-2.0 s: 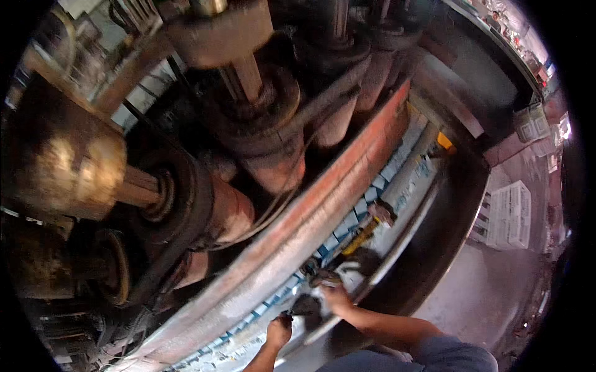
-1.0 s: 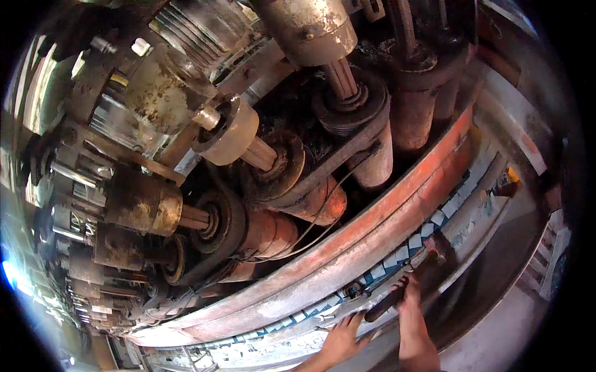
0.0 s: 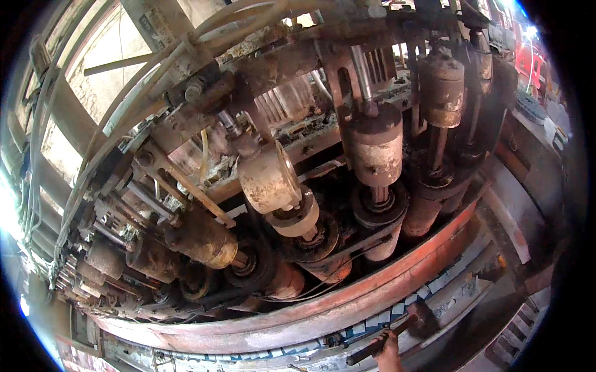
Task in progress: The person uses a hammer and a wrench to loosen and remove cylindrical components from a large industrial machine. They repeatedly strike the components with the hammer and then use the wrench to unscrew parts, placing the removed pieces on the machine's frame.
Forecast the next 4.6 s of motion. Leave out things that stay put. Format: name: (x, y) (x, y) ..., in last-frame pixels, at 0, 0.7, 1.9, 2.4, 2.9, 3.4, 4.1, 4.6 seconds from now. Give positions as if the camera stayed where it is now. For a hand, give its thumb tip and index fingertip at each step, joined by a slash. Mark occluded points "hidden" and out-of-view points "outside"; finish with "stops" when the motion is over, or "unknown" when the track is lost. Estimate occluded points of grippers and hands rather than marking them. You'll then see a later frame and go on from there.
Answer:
sledgehammer with red head and yellow handle: (396, 331) (398, 332) (401, 330) (398, 340) (322, 295) (270, 254) (220, 246) (321, 323)
left hand: outside (285, 333)/(267, 302) (289, 242)/(277, 212) (299, 329)/(296, 303) (266, 368)/(255, 353) (227, 342)/(218, 328) (210, 344)/(198, 333) (239, 343)/(246, 323)
right hand: (387, 329)/(386, 333) (393, 326)/(387, 332) (386, 328)/(386, 335) (397, 342)/(389, 348) (276, 337)/(283, 326) (226, 306)/(239, 290) (180, 295)/(179, 278) (290, 321)/(282, 323)

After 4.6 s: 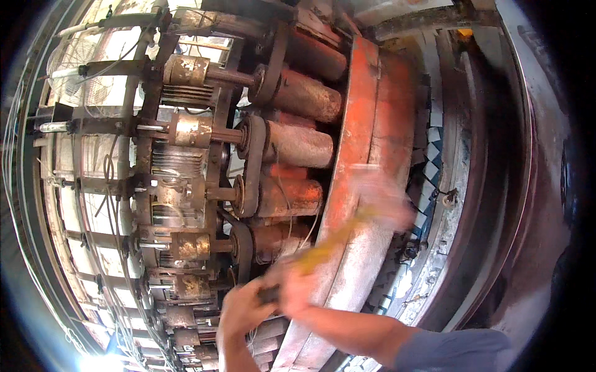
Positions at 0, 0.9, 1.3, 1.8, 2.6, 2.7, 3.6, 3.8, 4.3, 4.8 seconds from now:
sledgehammer with red head and yellow handle: (331, 244) (313, 234) (432, 225) (447, 200) (441, 222) (445, 221) (450, 199) (448, 201) (451, 205) (450, 206)
left hand: (276, 303)/(271, 284) (320, 319)/(306, 314) (420, 264)/(415, 267) (452, 249)/(441, 240) (447, 254)/(441, 255) (449, 251)/(443, 251) (174, 212)/(166, 217) (170, 195)/(152, 195) (168, 192)/(160, 189) (174, 209)/(157, 195)
right hand: (285, 258)/(286, 265) (290, 275)/(291, 276) (426, 268)/(429, 244) (476, 282)/(477, 259) unknown

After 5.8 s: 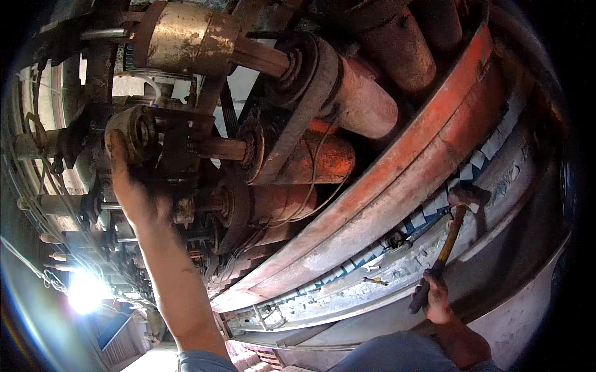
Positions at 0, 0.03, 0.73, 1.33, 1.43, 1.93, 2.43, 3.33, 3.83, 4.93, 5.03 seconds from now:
sledgehammer with red head and yellow handle: (451, 237) (451, 238) (455, 235) (480, 215) (485, 214) (319, 181) (277, 96) (242, 101) (303, 89) (256, 65) (244, 57)
cylindrical metal bearing housing: (132, 135) (133, 135) (137, 138) (163, 126) (156, 118) (188, 91) (199, 77) (186, 85) (185, 95) (176, 104) (177, 108)
left hand: (115, 135)/(133, 119) (117, 139)/(134, 123) (134, 150)/(138, 140) (165, 147)/(159, 132) (161, 141)/(158, 125) (188, 120)/(162, 119) (195, 124)/(173, 111) (180, 138)/(163, 112) (165, 138)/(158, 110) (134, 138)/(152, 106) (133, 141)/(153, 107)
right hand: (426, 275)/(425, 275) (426, 275)/(426, 275) (448, 252)/(442, 251) (459, 265)/(469, 243) (455, 258)/(464, 239) (296, 194)/(284, 133) (264, 114)/(265, 78) (261, 127)/(225, 98) (298, 135)/(304, 97) (265, 104)/(261, 57) (252, 101)/(251, 56)

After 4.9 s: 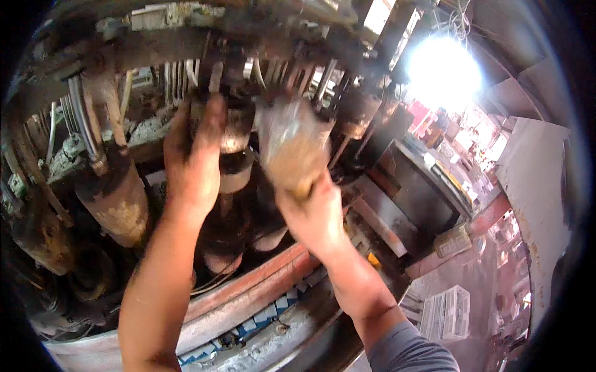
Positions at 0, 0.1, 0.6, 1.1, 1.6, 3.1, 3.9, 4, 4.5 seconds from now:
sledgehammer with red head and yellow handle: (298, 172) (303, 165) (284, 192) (297, 264) (194, 255) (223, 293) (305, 330) (312, 332) (332, 311)
cylindrical metal bearing housing: (226, 126) (224, 129) (229, 123) (203, 103) (213, 94) (202, 80) (219, 128) (221, 133) (231, 126)
left hand: (221, 108)/(214, 98) (221, 109)/(217, 101) (215, 99)/(210, 97) (234, 115)/(203, 83) (228, 86)/(209, 76) (219, 63)/(193, 51) (198, 110)/(173, 83) (216, 111)/(192, 85) (174, 117)/(176, 115)
right hand: (283, 193)/(300, 170) (283, 187)/(299, 165) (285, 209)/(300, 189) (264, 283)/(276, 252) (166, 266)/(168, 255) (203, 320)/(194, 295) (300, 320)/(303, 321) (303, 319)/(307, 309) (262, 158)/(265, 122)

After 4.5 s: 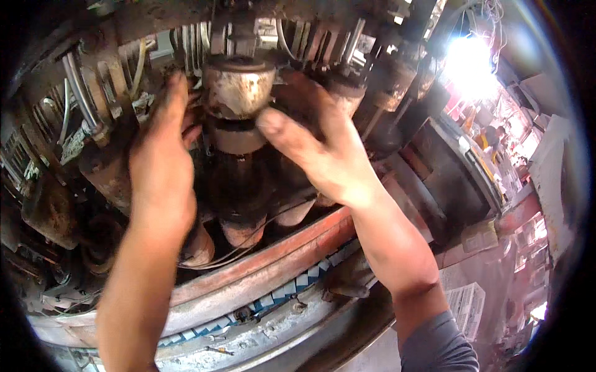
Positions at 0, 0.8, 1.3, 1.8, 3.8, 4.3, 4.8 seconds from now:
sledgehammer with red head and yellow handle: (349, 291) (349, 291) (349, 291) (349, 291) (348, 286) (332, 294) (219, 236)
cylindrical metal bearing housing: (239, 87) (244, 83) (247, 66) (245, 74) (208, 61) (198, 25) (195, 16)
left hand: (174, 82)/(182, 81) (195, 72)/(220, 68) (192, 53)/(224, 65) (254, 112)/(204, 70) (228, 56)/(232, 34) (183, 24)/(180, 24) outside/(188, 1)
right hand: (273, 123)/(281, 84) (221, 100)/(246, 66) (218, 66)/(241, 50) (217, 62)/(237, 52) (347, 292)/(347, 285) (315, 320)/(310, 297) (211, 261)/(216, 230)

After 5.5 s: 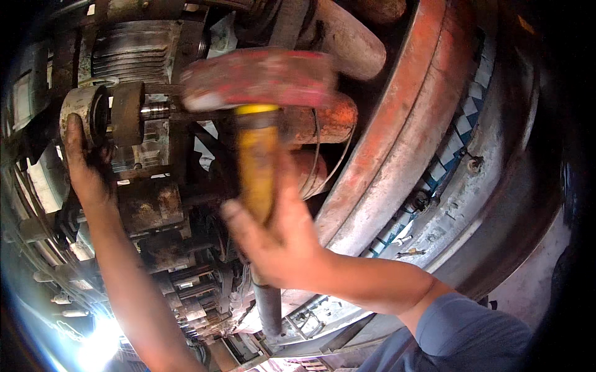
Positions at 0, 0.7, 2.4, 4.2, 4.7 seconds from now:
sledgehammer with red head and yellow handle: (258, 163) (228, 206) (259, 212) (474, 187) (474, 187)
cylindrical metal bearing housing: (85, 117) (82, 120) (84, 126) (512, 96) (502, 84)
left hand: (69, 124)/(78, 113) (69, 124)/(78, 112) (70, 135)/(72, 126) unknown
right hand: (234, 205)/(275, 134) (229, 253)/(243, 190) (246, 254)/(281, 188) (492, 131)/(496, 114) (500, 107)/(488, 74)

